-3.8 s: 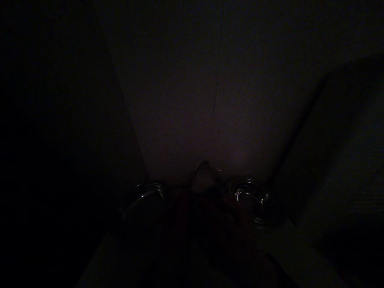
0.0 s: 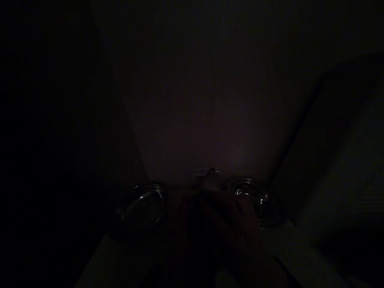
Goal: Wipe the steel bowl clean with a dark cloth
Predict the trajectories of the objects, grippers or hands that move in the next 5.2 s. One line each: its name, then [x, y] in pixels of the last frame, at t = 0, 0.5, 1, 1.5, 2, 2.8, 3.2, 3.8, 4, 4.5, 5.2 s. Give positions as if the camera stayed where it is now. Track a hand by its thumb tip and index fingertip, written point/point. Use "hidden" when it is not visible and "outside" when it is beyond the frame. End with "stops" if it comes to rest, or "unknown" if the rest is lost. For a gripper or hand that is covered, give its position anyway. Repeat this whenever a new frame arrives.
dark cloth: [203, 219] [204, 223] [204, 221] [202, 223] [206, 218] [203, 224] [208, 220] [204, 222] [202, 227] [206, 222] [220, 218]
right hand: [211, 217]/[201, 200] [210, 225]/[195, 214] [209, 218]/[200, 203] [207, 221]/[197, 206] [210, 210]/[204, 191] [212, 219]/[198, 206] [214, 214]/[204, 198] [209, 217]/[199, 201] [206, 233]/[193, 222] [217, 220]/[208, 203] [223, 204]/[214, 187]

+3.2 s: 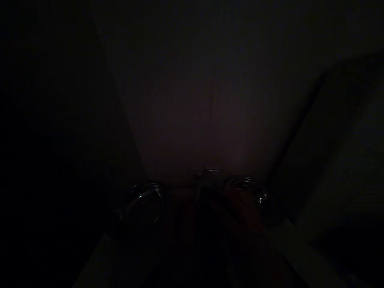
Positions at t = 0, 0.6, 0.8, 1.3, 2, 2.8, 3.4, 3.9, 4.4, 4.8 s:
dark cloth: [209, 219] [205, 221] [203, 226] [206, 221] [220, 217] [208, 218] [216, 217] [211, 217] [210, 217] [204, 221]
left hand: [190, 199]/[191, 189] [188, 198]/[190, 188] [185, 195]/[185, 185] [187, 199]/[187, 188] [192, 202]/[194, 195] [194, 201]/[197, 191] [200, 208]/[202, 198] [197, 203]/[200, 196] [197, 201]/[200, 194] [189, 196]/[191, 186]
right hand: [215, 213]/[204, 197] [210, 216]/[200, 200] [206, 232]/[194, 221] [217, 218]/[208, 202] [224, 202]/[215, 186] [213, 217]/[204, 199] [219, 206]/[211, 191] [212, 216]/[204, 198] [211, 213]/[203, 194] [213, 228]/[197, 221]

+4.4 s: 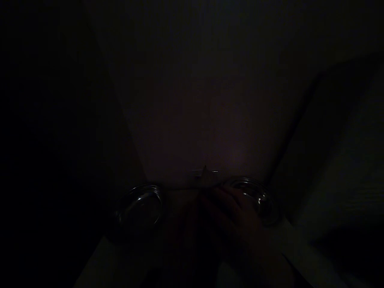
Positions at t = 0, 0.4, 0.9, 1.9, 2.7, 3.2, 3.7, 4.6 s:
left hand: [196, 203]/[198, 196] [187, 198]/[190, 188] [187, 201]/[190, 189] [188, 202]/[193, 195] [180, 195]/[184, 187] stops
right hand: [209, 215]/[202, 196] [211, 229]/[195, 223] [212, 228]/[202, 215] [216, 216]/[209, 201] [210, 234]/[198, 224] [218, 223]/[209, 210] [214, 228]/[204, 216] [217, 231]/[206, 219]

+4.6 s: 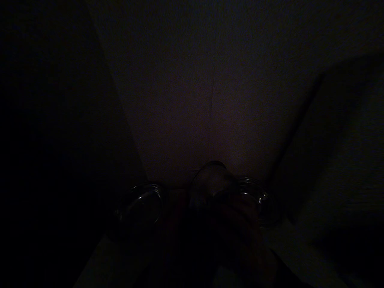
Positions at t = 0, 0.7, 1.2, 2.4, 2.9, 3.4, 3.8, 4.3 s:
steel bowl: [210, 201] [208, 201] [203, 201] [207, 203] [203, 198] [199, 200] [200, 199] [207, 202]
dark cloth: [211, 219] [209, 218] [203, 220] [211, 215] [222, 216] [215, 220] [210, 221] [218, 218]
left hand: [179, 195]/[185, 186] [191, 199]/[196, 190] [190, 200]/[195, 191] [196, 202]/[200, 193] [184, 195]/[189, 185] [183, 192]/[190, 186] [188, 192]/[193, 185] [195, 200]/[200, 192]
right hand: [217, 229]/[207, 217] [219, 214]/[211, 200] [206, 227]/[196, 215] [213, 212]/[204, 198] [231, 199]/[219, 185] [220, 204]/[211, 193] [214, 207]/[207, 195] [220, 204]/[212, 188]

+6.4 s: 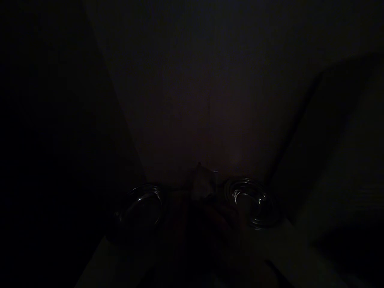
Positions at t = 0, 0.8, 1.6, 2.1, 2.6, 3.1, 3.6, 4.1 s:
dark cloth: [200, 226] [216, 220] [212, 219] [201, 224] [210, 220] [208, 220] [207, 221] [216, 221]
right hand: [206, 226]/[193, 216] [217, 208]/[208, 193] [217, 213]/[208, 196] [215, 231]/[199, 222] [220, 219]/[209, 205] [218, 218]/[208, 205] [210, 222]/[201, 211] [217, 210]/[208, 197]

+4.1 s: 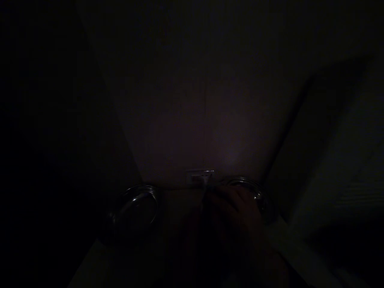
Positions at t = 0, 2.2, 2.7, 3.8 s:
dark cloth: [213, 219] [204, 220] [203, 221] [207, 218]
right hand: [214, 209]/[206, 196] [207, 222]/[198, 208] [204, 222]/[196, 208] [209, 227]/[199, 217]

